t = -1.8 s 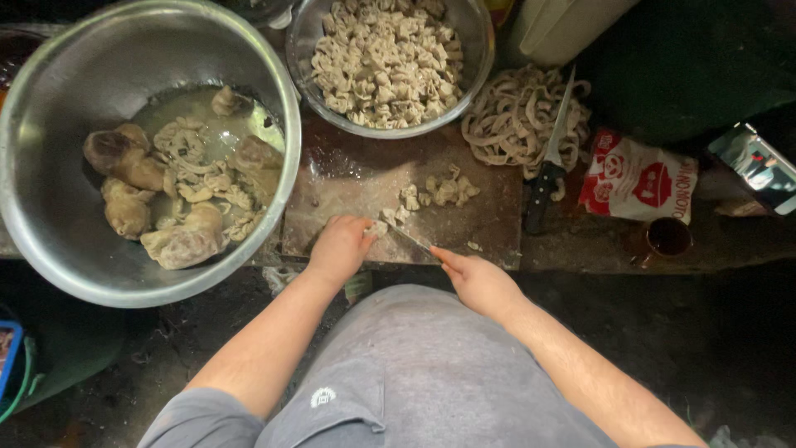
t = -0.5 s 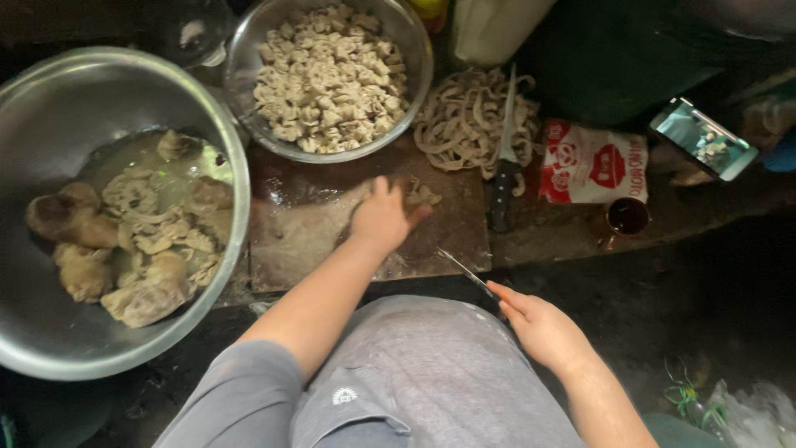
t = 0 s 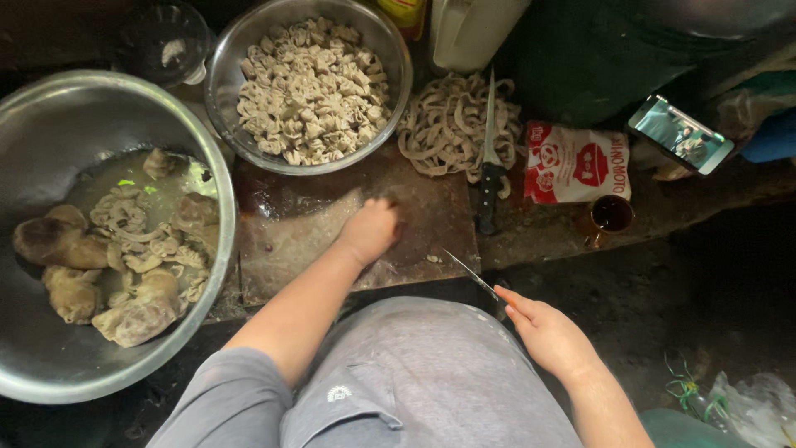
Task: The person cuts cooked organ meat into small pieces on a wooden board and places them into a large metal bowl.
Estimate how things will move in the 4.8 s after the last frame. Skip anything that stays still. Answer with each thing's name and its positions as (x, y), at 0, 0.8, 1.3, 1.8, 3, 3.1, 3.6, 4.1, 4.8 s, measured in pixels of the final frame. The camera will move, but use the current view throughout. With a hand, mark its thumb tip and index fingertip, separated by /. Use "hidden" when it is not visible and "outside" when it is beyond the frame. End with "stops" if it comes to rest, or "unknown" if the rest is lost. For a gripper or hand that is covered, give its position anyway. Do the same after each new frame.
small blue-handled knife: (480, 281) (459, 270) (453, 268) (453, 273) (461, 273) (458, 270) (456, 270) (481, 269) (442, 241)
handful of chopped intestine: (388, 214) (356, 226) hidden hidden hidden hidden hidden hidden hidden
long ruffled intestine piece: (121, 213) (121, 213) (121, 213) (121, 213) (47, 214) (28, 211) (78, 197) (352, 225) (327, 236)
left hand: (395, 231)/(400, 216) (359, 226)/(362, 213) (319, 181)/(301, 140) (56, 228)/(61, 233) (14, 207)/(22, 198) outside (34, 214)/(53, 193) (320, 243)/(318, 236) (378, 226)/(372, 222)
right hand: (508, 309)/(498, 288) (488, 296)/(477, 275) (473, 288)/(470, 266) (473, 294)/(472, 271) (482, 293)/(478, 270) (480, 291)/(477, 268) (479, 291)/(475, 267) (498, 293)/(498, 281) (466, 276)/(459, 252)

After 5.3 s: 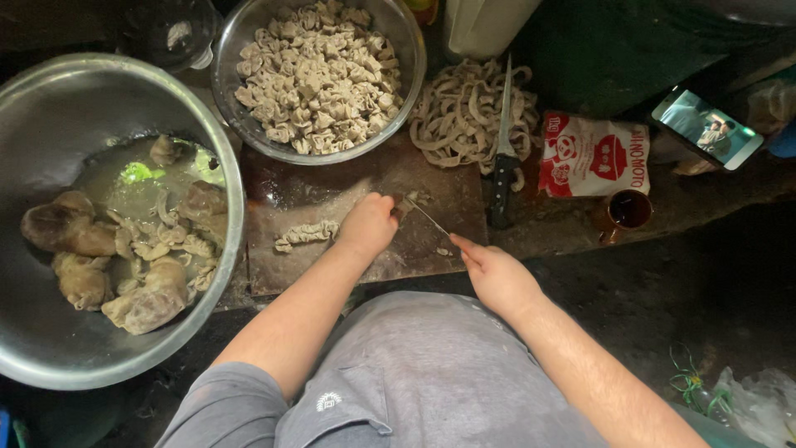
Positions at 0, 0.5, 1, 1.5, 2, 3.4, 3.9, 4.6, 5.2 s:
small blue-handled knife: (442, 229) (447, 232) (436, 233) (419, 224) (428, 238) (425, 239) (428, 237) (431, 236) (398, 223)
left hand: (395, 216)/(388, 213) (391, 219)/(383, 212) (388, 219)/(387, 211) (388, 223)/(382, 216) (386, 225)/(385, 218) (383, 232)/(375, 223) (383, 222)/(377, 206) (384, 223)/(378, 212) (384, 226)/(378, 221)
right hand: (465, 258)/(452, 236) (470, 260)/(458, 237) (461, 261)/(447, 237) (440, 251)/(428, 230) (452, 262)/(438, 240) (448, 263)/(438, 242) (450, 264)/(439, 240) (449, 258)/(438, 238) (422, 249)/(410, 228)

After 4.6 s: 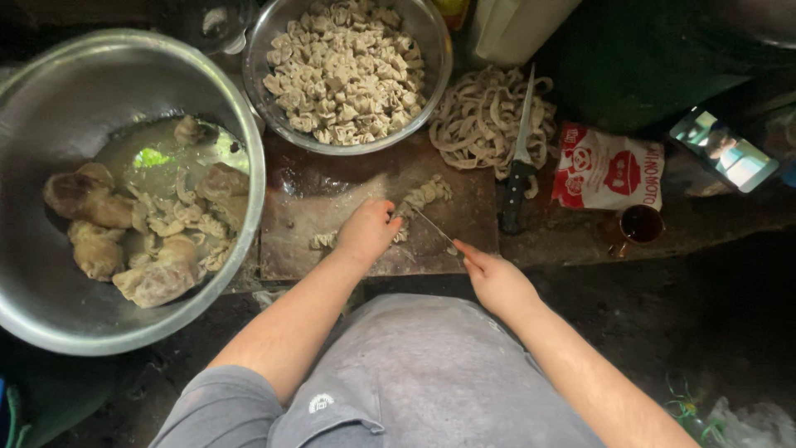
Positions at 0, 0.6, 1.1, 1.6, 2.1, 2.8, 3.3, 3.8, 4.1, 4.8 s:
small blue-handled knife: (445, 235) (412, 219) (432, 239) (437, 236) (419, 235) (424, 242) (438, 248) (407, 233) (418, 242) (418, 236)
long ruffled intestine piece: (356, 233) (352, 234) (345, 235) (358, 235) (349, 236) (350, 234) (362, 231) (353, 232) (358, 232) (372, 224)
left hand: (397, 219)/(392, 207) (398, 222)/(392, 216) (397, 230)/(393, 221) (399, 236)/(390, 222) (395, 237)/(392, 231) (390, 232)/(382, 227) (384, 239)/(377, 224) (387, 236)/(378, 234) (382, 240)/(374, 234) (378, 227)/(376, 216)
right hand: (462, 258)/(452, 237) (435, 247)/(424, 226) (457, 267)/(446, 245) (456, 259)/(445, 237) (443, 259)/(434, 243) (447, 266)/(438, 248) (460, 271)/(453, 255) (432, 257)/(425, 242) (444, 264)/(436, 249) (444, 263)/(429, 240)

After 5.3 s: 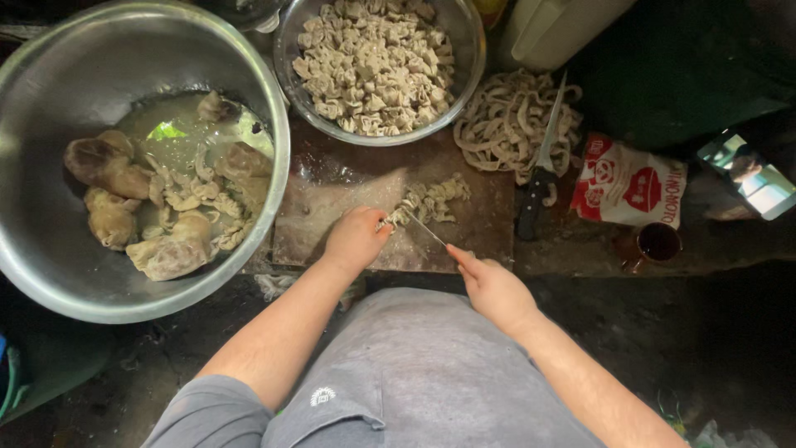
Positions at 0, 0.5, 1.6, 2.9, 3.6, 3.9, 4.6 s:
small blue-handled knife: (439, 240) (430, 244) (437, 241) (431, 245) (432, 246) (409, 230) (405, 239)
long ruffled intestine piece: (391, 220) (386, 228) (388, 223) (388, 224) (392, 223) (387, 225) (383, 235)
left hand: (389, 229)/(384, 220) (386, 238)/(381, 225) (388, 231)/(380, 218) (395, 230)/(389, 218) (389, 231)/(383, 222) (390, 231)/(386, 225) (385, 242)/(379, 236)
right hand: (462, 272)/(449, 246) (452, 271)/(438, 247) (460, 272)/(446, 247) (455, 274)/(440, 248) (456, 276)/(443, 249) (434, 257)/(422, 234) (432, 264)/(419, 242)

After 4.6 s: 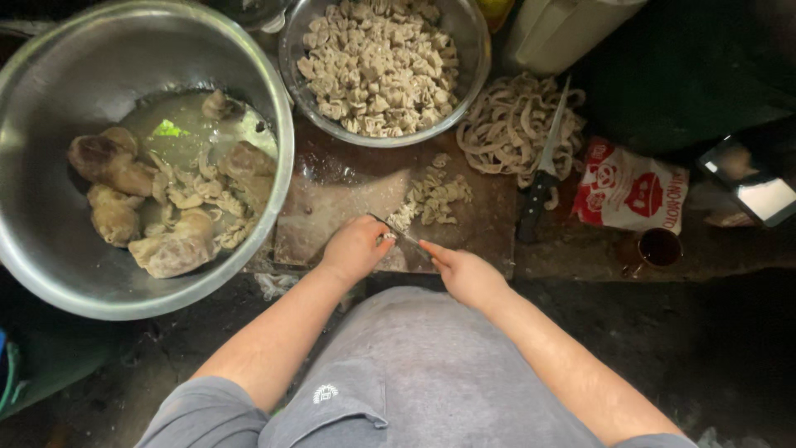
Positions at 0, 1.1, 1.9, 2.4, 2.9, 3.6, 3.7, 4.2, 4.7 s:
small blue-handled knife: (410, 239) (521, 298) (505, 289) (507, 290) (488, 281) (477, 276) (475, 272) (477, 275) (486, 277)
handful of chopped intestine: (435, 195) (455, 206) (389, 105) hidden hidden hidden hidden hidden hidden
left hand: (391, 241)/(385, 235) (460, 226)/(464, 205) (406, 103)/(402, 85) (409, 248)/(418, 226) (361, 150)/(376, 136) (70, 201)/(51, 187) (130, 212)/(118, 200) (197, 193)/(197, 182) (220, 229)/(220, 215)
right hand: (437, 264)/(425, 242) (549, 341)/(541, 313) (535, 330)/(527, 303) (539, 330)/(531, 305) (518, 319)/(511, 295) (502, 303)/(498, 280) (501, 301)/(499, 279) (504, 304)/(502, 281) (513, 310)/(509, 288)

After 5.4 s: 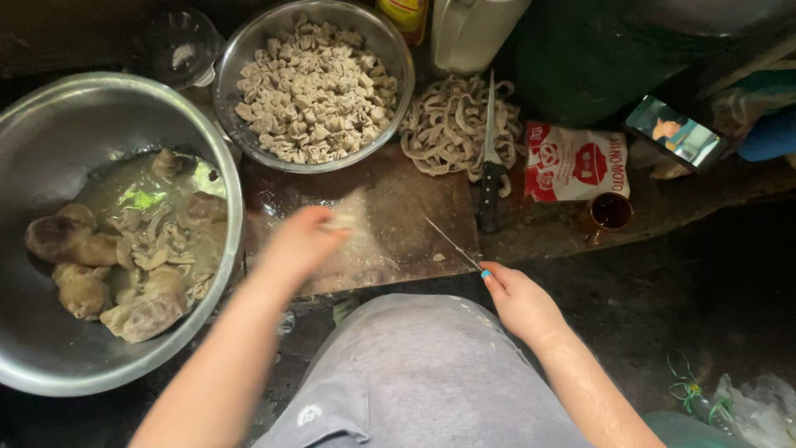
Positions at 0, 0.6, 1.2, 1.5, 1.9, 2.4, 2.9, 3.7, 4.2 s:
small blue-handled knife: (460, 250) (435, 250) (401, 236) (419, 246) (400, 245) (442, 269) (447, 274) (444, 268) (443, 268)
short intestine piece: (342, 221) (382, 229) (380, 227) (373, 234) (370, 230) (385, 217) (352, 167) hidden hidden
brown organ meat chunk: (205, 215) (205, 215) (205, 215) (205, 215) (205, 215) (205, 215) (205, 215) (205, 215) (191, 181)
left hand: (347, 234)/(334, 218) (374, 234)/(370, 225) (375, 235)/(375, 229) (371, 239)/(367, 231) (369, 241)/(367, 241) (370, 223)/(373, 211) (347, 167)/(356, 163) (187, 246)/(195, 232) (181, 213)/(167, 199)
right hand: (485, 278)/(483, 264) (461, 276)/(458, 264) (424, 254)/(422, 249) (444, 266)/(443, 257) (418, 259)/(415, 253) (466, 286)/(462, 278) (476, 294)/(473, 287) (469, 284)/(468, 274) (468, 285)/(467, 275)

